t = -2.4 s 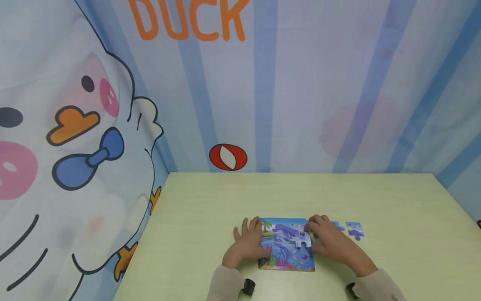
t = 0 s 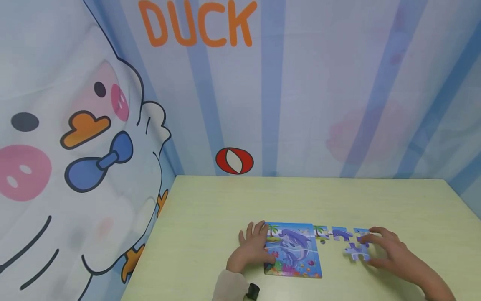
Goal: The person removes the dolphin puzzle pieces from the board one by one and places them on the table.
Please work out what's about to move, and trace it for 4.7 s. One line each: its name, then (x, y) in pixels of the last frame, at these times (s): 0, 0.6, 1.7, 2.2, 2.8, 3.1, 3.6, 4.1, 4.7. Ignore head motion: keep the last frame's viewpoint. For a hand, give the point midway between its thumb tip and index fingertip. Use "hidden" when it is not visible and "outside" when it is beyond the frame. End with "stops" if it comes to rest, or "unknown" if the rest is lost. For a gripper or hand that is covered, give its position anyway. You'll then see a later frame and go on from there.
blue and purple edge puzzle piece: (357, 252) (369, 256) stops
left hand: (269, 234) (269, 234) (268, 235) (269, 234) (268, 235) (269, 235) (268, 234) (270, 237) (270, 246)
right hand: (353, 246) (364, 250) (362, 244) (347, 236) (329, 231) (316, 231) (300, 235) (292, 246) (292, 247)

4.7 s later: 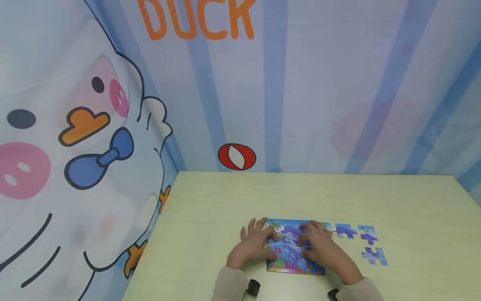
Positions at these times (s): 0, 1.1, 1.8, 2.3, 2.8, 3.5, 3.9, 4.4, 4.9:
purple dolphin body puzzle piece: (294, 246) (294, 244) (309, 242) (323, 243) (341, 248) (351, 254) stops
right hand: (295, 244) (296, 240) (310, 241) (323, 242) (339, 246) (348, 251) (348, 252) (341, 247) (325, 238)

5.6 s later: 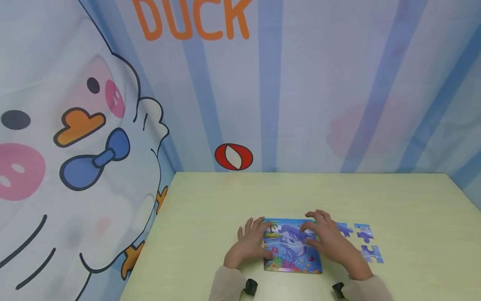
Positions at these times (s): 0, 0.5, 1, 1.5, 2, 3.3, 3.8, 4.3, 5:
blue water edge puzzle piece: (273, 244) (273, 244) (273, 244) (275, 244) (276, 242) (294, 242) (305, 242) (317, 244) (327, 250)
right hand: (297, 232) (287, 233) (280, 239) (281, 239) (280, 236) (298, 233) (307, 233) (317, 237) (327, 243)

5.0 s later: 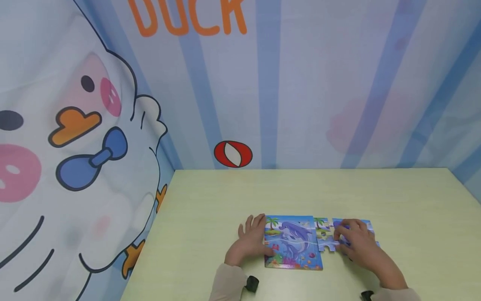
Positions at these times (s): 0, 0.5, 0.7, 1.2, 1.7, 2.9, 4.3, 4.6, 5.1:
right hand: (327, 238) (327, 238) (328, 238) (328, 239) (328, 239) (305, 245) (303, 247) (303, 246) (309, 245)

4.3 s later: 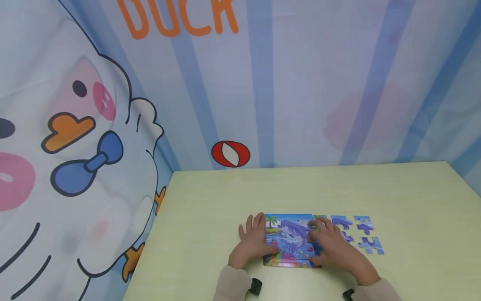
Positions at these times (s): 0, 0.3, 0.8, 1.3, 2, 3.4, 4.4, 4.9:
corner puzzle piece with red fish: (309, 253) (309, 252) (312, 250) (330, 251) (356, 257) (384, 270) stops
right hand: (302, 245) (302, 244) (309, 243) (323, 245) (349, 251) (374, 263) (356, 247) (334, 237)

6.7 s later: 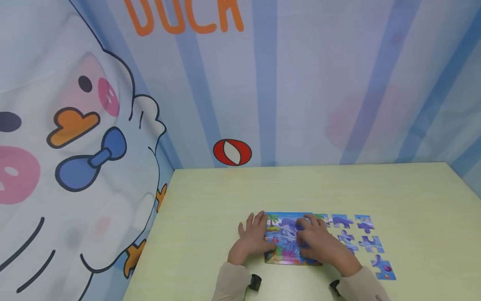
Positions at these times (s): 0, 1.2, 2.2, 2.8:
puzzle piece with pink coral: (292, 258) (295, 248) (322, 247) (344, 257)
right hand: (296, 241) (302, 241) (325, 241) (344, 251)

